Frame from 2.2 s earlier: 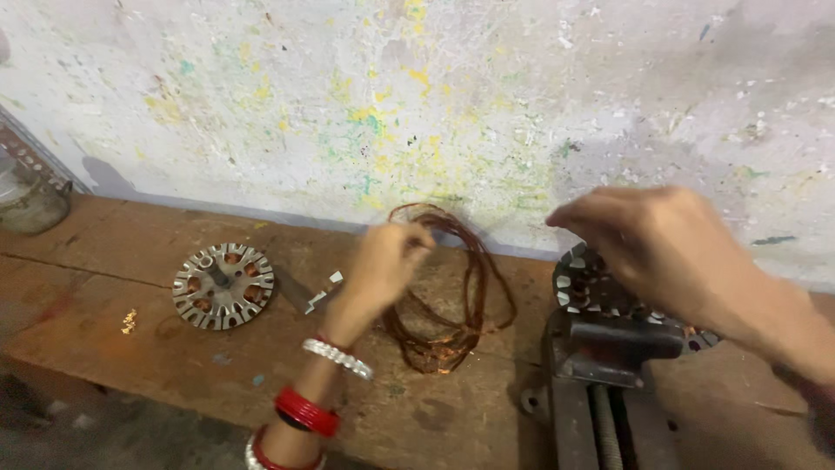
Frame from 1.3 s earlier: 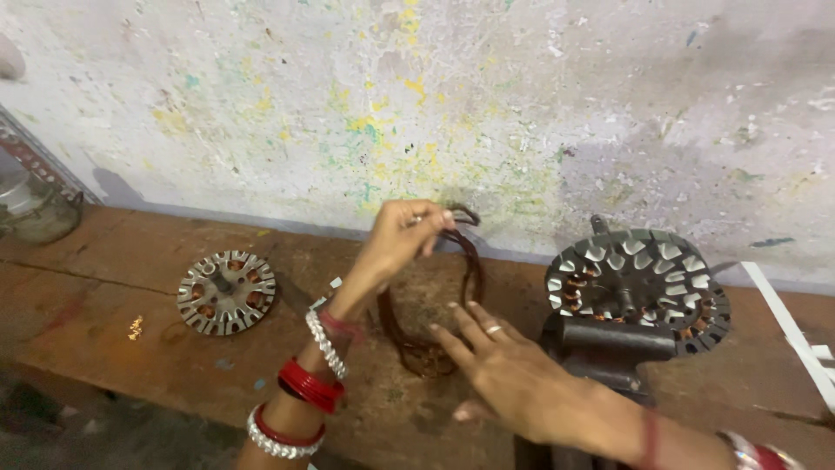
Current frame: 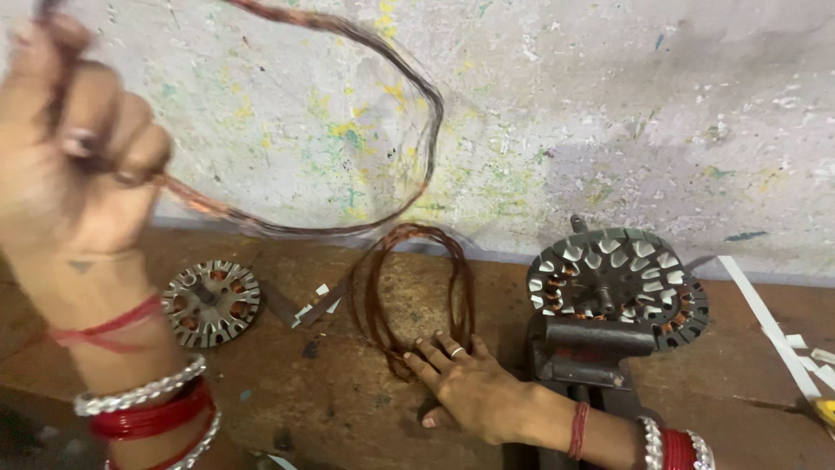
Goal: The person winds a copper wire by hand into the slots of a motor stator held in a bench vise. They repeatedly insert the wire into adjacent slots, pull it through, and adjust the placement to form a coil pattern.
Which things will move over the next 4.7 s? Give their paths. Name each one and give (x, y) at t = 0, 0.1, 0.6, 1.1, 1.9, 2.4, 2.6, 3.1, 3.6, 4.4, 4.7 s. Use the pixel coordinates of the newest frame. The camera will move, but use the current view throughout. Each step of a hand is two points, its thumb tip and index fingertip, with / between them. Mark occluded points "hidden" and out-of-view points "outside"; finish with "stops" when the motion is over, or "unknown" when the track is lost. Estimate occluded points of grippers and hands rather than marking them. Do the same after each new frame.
single copper wire loop: (261, 120) (229, 118) (333, 203) (383, 242) (415, 190) (447, 174) (451, 173) (504, 195) (524, 195) (484, 163) (495, 124)
left hand: (28, 55)/(79, 88) outside/(22, 68) (291, 139)/(309, 163) (386, 186)/(396, 206) (368, 224)/(371, 222) (322, 220)/(327, 226) (330, 211)/(337, 217) (367, 247)/(400, 256) (341, 277)/(321, 194) (476, 129)/(489, 137) (446, 144)/(460, 147)
right hand: (423, 427)/(414, 352) (423, 427)/(414, 351) (430, 392)/(437, 347) (467, 207)/(466, 136) (492, 125)/(486, 146) (565, 97)/(563, 119) (581, 99)/(577, 110) (642, 62)/(642, 80) (607, 68)/(613, 104) (538, 68)/(544, 118) (576, 33)/(569, 75)

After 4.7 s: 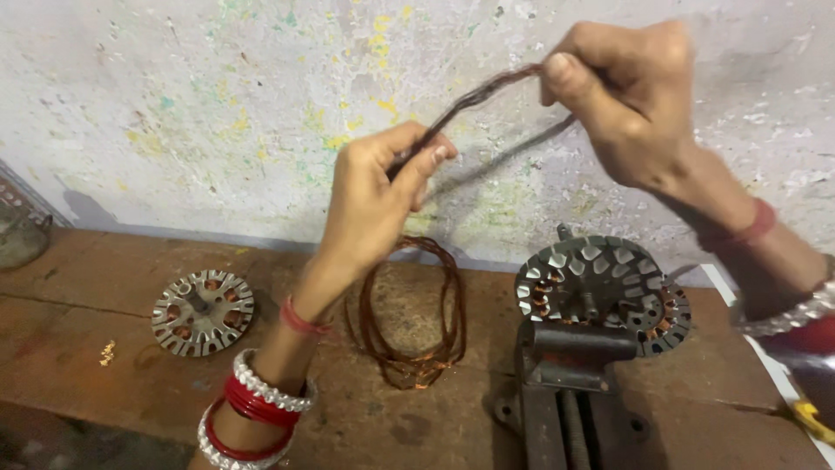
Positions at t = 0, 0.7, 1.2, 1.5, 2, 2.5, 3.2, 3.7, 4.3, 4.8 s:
single copper wire loop: (483, 137) (739, 139) (740, 181) (752, 201) (759, 401) (685, 373) (680, 371) (648, 313) (604, 335) (598, 330)
bundle of copper wire coils: (410, 313) (405, 308) (360, 321) (338, 321) stops
left hand: (437, 154)/(450, 157) (456, 396)/(434, 346) (334, 383)/(346, 351) (345, 403)/(337, 350) (593, 425)/(586, 296) (634, 349)/(629, 281) (644, 320)/(641, 282) (622, 203)/(624, 216) (597, 225)/(597, 228) (591, 220)/(595, 221)
right hand: (557, 56)/(552, 94) (781, 89)/(777, 109) (772, 136)/(770, 151) (768, 152)/(769, 168) (719, 267)/(731, 280) (732, 315)/(663, 284) (656, 304)/(654, 305) (671, 229)/(665, 222) (634, 272)/(645, 266) (622, 268)/(638, 267)

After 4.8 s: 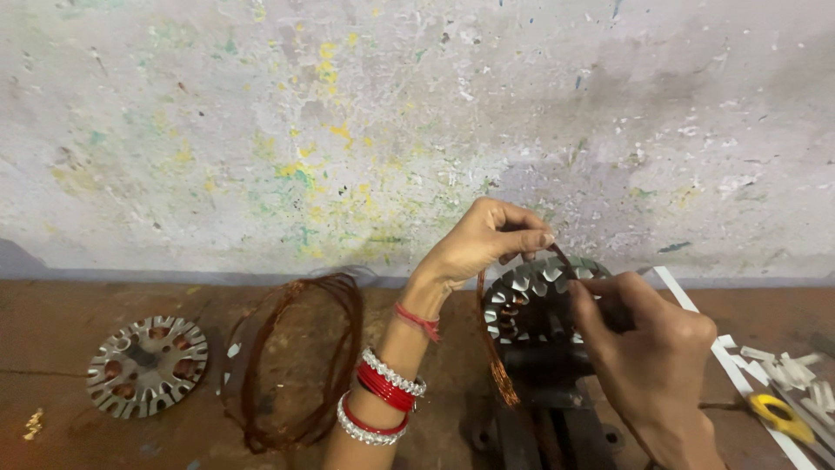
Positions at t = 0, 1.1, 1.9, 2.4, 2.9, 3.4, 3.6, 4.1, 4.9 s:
single copper wire loop: (561, 352) (558, 355) (559, 361) (559, 361) (558, 361) (555, 374) (560, 373) (569, 370) (559, 336)
left hand: (545, 240)/(550, 240) (552, 246)/(561, 246) (553, 250)/(561, 248) (551, 249)/(561, 247) (543, 248)/(552, 244) (539, 261)/(549, 257) (537, 263)/(547, 260) (538, 259)/(543, 258) (520, 240)/(532, 237)
right hand: (578, 290)/(593, 288) (573, 295)/(583, 288) (574, 288)/(583, 277) (568, 297)/(574, 285) (565, 303)/(577, 256) (586, 337)/(583, 317) (598, 349)/(605, 327) (479, 390)/(487, 308) (518, 325)/(505, 299)

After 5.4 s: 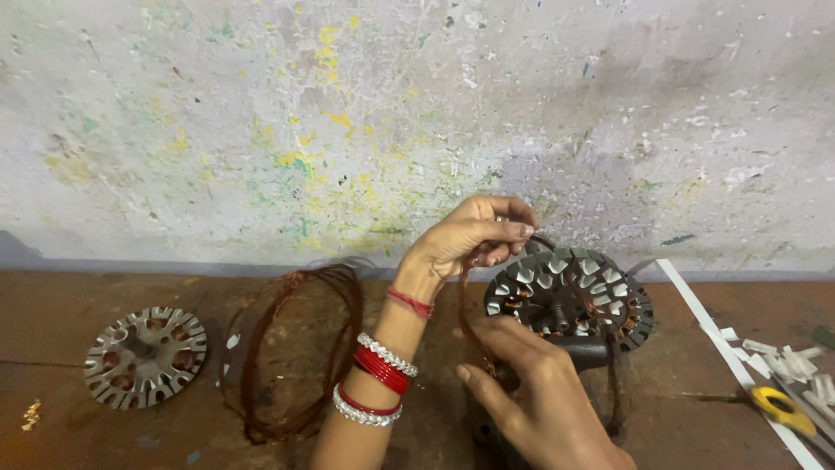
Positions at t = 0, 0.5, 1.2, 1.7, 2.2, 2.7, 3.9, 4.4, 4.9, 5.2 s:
single copper wire loop: (548, 337) (561, 320) (582, 324) (592, 323) (592, 324) (602, 331) (588, 352) (577, 339) stops
left hand: (522, 230)/(531, 226) (518, 225)/(523, 216) (531, 211)/(529, 207) (520, 217)/(521, 209) (521, 223)/(519, 213) (500, 262)/(529, 253) (514, 231)/(521, 231) (524, 236)/(523, 242) (527, 239)/(528, 243) (523, 249)/(529, 243)
right hand: (470, 371)/(473, 328) (551, 342)/(520, 313) (609, 364)/(587, 338) (619, 350)/(603, 323) (632, 341)/(610, 299) (652, 340)/(626, 299) (510, 237)/(542, 242) (548, 282)/(567, 283) (553, 288)/(571, 289) (549, 297)/(563, 294)

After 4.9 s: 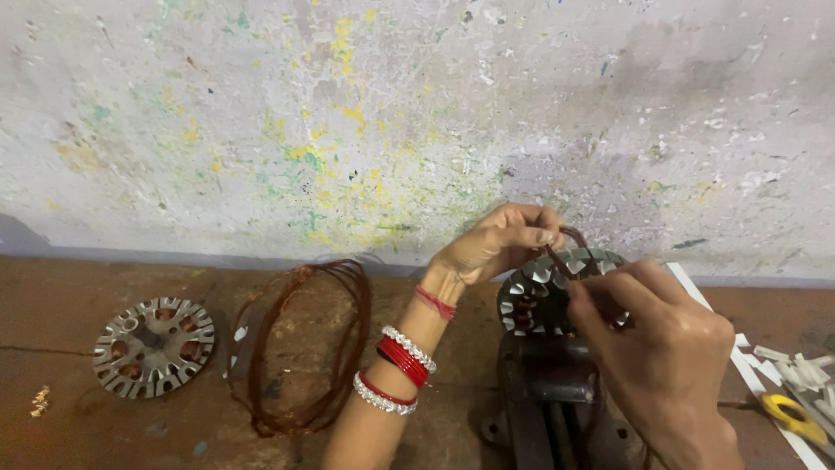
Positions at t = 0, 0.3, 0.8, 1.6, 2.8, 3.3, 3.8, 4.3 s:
single copper wire loop: (594, 339) (592, 340) (592, 339) (591, 340) (600, 344) (600, 348) (601, 355) (617, 358)
left hand: (546, 238)/(546, 242) (542, 248)/(547, 242) (543, 244)/(546, 242) (541, 246)/(545, 241) (555, 245)/(571, 228) (553, 246)/(570, 233) (555, 260)/(568, 253) (558, 259)/(570, 252)
right hand: (573, 287)/(592, 289) (568, 296)/(584, 294) (573, 298)/(585, 294) (567, 286)/(575, 280) (605, 315)/(631, 302) (593, 311)/(600, 289) (620, 356)/(621, 336) (642, 323)/(648, 296)

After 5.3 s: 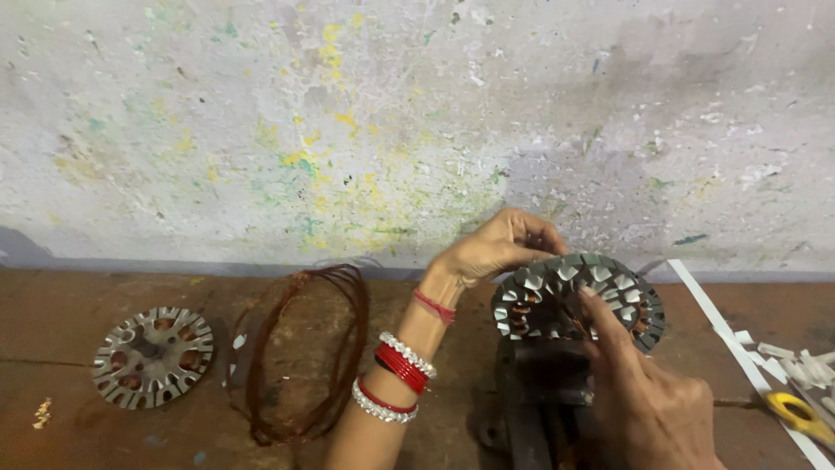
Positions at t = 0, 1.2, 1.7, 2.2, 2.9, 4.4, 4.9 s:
left hand: (553, 263)/(564, 256) (545, 255)/(559, 237) (558, 269)/(548, 219) (579, 304)/(570, 248) (566, 315)/(581, 297) (562, 335)/(577, 314) (571, 325)/(586, 300)
right hand: (596, 352)/(589, 303) (596, 352)/(593, 299) (596, 359)/(578, 301) (594, 357)/(581, 306) (595, 359)/(584, 305) (599, 324)/(596, 301) (621, 351)/(617, 317)

